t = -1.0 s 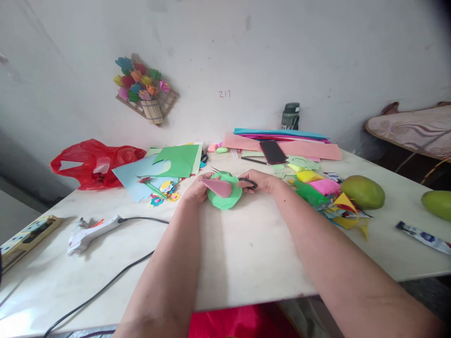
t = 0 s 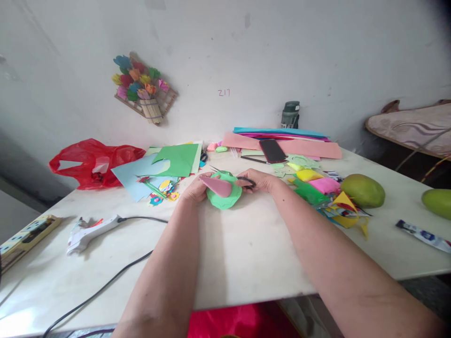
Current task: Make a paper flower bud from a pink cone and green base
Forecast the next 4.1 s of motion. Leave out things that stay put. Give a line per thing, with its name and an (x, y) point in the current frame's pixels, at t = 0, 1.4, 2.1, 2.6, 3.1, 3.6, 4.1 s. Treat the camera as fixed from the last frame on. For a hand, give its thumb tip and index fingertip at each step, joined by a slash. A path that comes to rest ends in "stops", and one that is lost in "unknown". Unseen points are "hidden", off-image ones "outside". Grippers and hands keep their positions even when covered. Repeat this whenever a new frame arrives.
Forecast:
pink paper cone on green round base: (223, 189) (221, 190) (222, 192) (226, 178) (216, 179) (214, 179) (213, 180)
black-handled scissors: (238, 178) (237, 176) (235, 170) (244, 164) (239, 169) (239, 175) (238, 176)
left hand: (220, 175)/(218, 180) (219, 176)/(218, 177) (222, 178)/(221, 179) (215, 178)/(219, 172) (212, 171)/(211, 169) (211, 173)/(211, 170) (210, 174)/(210, 170)
right hand: (238, 188)/(244, 187) (236, 184)/(240, 186) (231, 179)/(229, 171) (237, 170)/(238, 161) (231, 172)/(236, 175) (237, 178)/(242, 184) (234, 181)/(240, 185)

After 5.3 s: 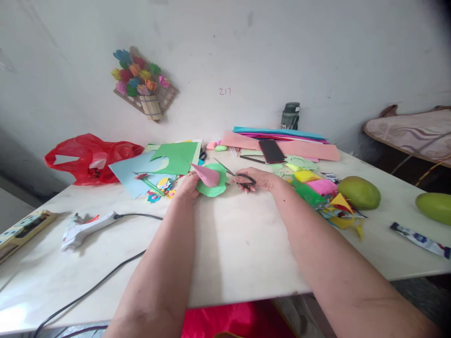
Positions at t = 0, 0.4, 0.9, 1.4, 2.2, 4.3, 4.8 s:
right hand: (230, 181)/(239, 184) (231, 181)/(239, 184) (232, 181)/(237, 185) (234, 183)/(240, 186) (239, 188)/(239, 187) stops

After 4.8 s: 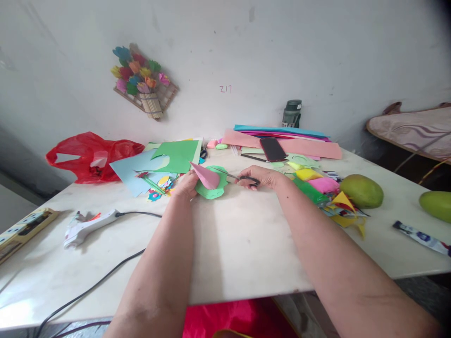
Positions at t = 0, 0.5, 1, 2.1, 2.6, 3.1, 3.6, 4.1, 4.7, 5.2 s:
pink paper cone on green round base: (211, 180) (213, 182) (217, 186) (219, 186) stops
left hand: (208, 172)/(207, 170) (207, 171)/(207, 171) (214, 173)/(213, 175) (216, 176)/(215, 174) stops

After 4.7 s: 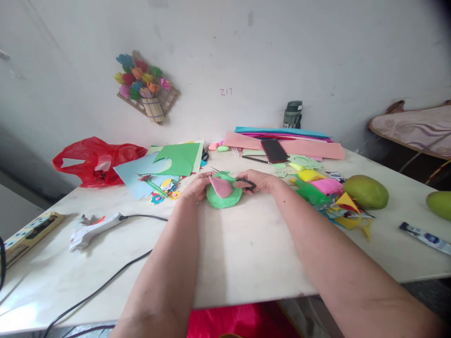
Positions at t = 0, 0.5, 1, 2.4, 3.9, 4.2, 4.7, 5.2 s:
pink paper cone on green round base: (223, 189) (223, 188) (222, 188) (219, 189) (218, 193) (226, 164) (219, 164) (219, 159)
black-handled scissors: (237, 180) (236, 180) (235, 180) (234, 181) (233, 172) (246, 160) (239, 162) (245, 157)
left hand: (220, 179)/(220, 178) (219, 178)/(218, 179) (218, 177)/(216, 178) (220, 176)/(217, 178) (219, 176)/(219, 177) (207, 168)/(213, 169) (222, 174)/(221, 161) (214, 168)/(214, 158)
right hand: (236, 187)/(242, 188) (234, 187)/(243, 186) (232, 187)/(240, 187) (232, 188)/(240, 187) (229, 183)/(227, 175) (237, 166)/(241, 160) (231, 168)/(236, 162) (236, 157)/(240, 162)

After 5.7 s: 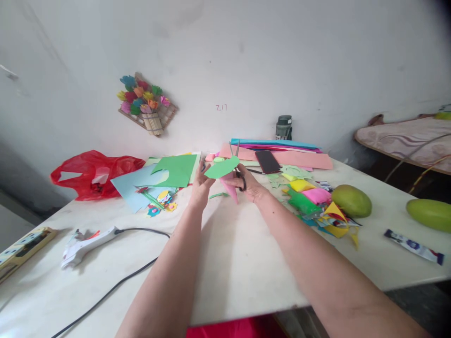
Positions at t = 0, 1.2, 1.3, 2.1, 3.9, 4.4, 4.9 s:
pink paper cone on green round base: (223, 172) (217, 170) (218, 170) hidden (212, 171) (215, 177) (217, 183)
black-handled scissors: (237, 171) (239, 173) (239, 174) (237, 177) (233, 175) (245, 165) (245, 167)
left hand: (216, 179)/(211, 161) (226, 177)/(217, 165) (227, 176)/(216, 165) unknown
right hand: (226, 182)/(229, 166) (230, 175)/(230, 160) (229, 176)/(230, 161) (229, 172)/(225, 168) (222, 185)/(227, 169) (235, 165)/(236, 165) (232, 176)/(239, 166)

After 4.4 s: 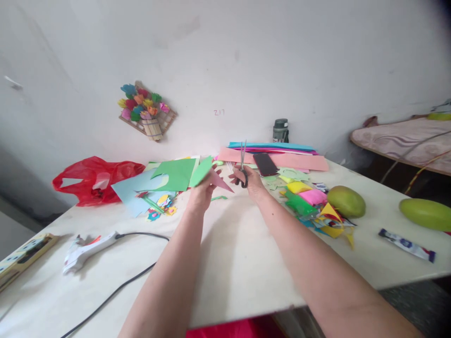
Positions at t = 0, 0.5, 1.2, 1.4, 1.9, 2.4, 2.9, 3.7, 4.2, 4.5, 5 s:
black-handled scissors: (242, 168) (243, 171) (242, 172) (239, 173) (238, 179) (234, 189) (232, 192) stops
right hand: (233, 169)/(234, 169) (230, 179)/(237, 170) (233, 178)/(236, 171) (231, 179)/(235, 172) (228, 180)/(234, 183) (230, 195)/(240, 198) (227, 199)/(235, 200) stops

